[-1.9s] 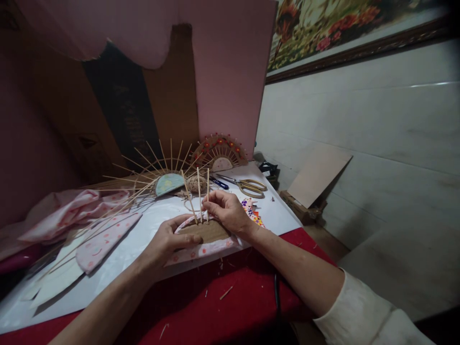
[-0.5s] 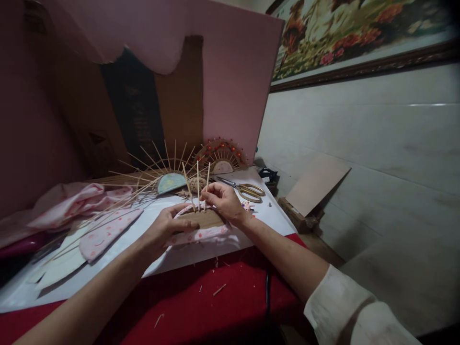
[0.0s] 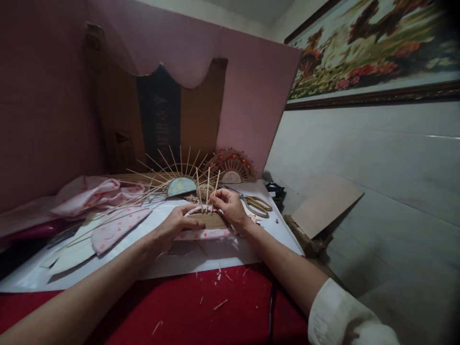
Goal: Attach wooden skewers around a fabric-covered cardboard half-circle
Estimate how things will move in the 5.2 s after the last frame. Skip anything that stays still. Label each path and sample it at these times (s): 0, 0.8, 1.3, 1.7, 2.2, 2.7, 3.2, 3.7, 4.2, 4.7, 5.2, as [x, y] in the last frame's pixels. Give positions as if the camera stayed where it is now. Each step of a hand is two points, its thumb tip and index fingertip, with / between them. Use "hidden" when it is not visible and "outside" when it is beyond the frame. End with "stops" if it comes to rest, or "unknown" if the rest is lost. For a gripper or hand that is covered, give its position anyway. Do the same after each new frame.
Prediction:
fabric-edged cardboard half-circle with three skewers: [206, 223] [203, 232] stops
left hand: [205, 224]/[209, 211] [204, 234]/[208, 222] [204, 234]/[208, 221] [204, 235]/[210, 219] [204, 234]/[209, 217] [204, 232]/[206, 220] stops
right hand: [209, 196]/[211, 200] [208, 205]/[209, 208] [208, 206]/[210, 208] [209, 207]/[209, 209] [208, 203]/[210, 207] [212, 197]/[209, 203] [213, 197]/[209, 206] [209, 204]/[210, 211] [209, 204]/[210, 212] [209, 205]/[210, 211] [210, 201]/[209, 209]

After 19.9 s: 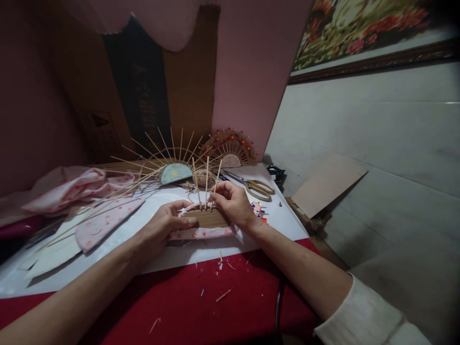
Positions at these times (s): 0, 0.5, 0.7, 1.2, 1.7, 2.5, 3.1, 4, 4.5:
right hand: [209, 194]/[212, 193] [209, 193]/[211, 194] [208, 195]/[211, 193] [209, 194]/[212, 195] [209, 195]/[212, 195] [210, 196]/[212, 196] [212, 199]/[215, 201] [211, 201]/[217, 204] [212, 202]/[217, 205]

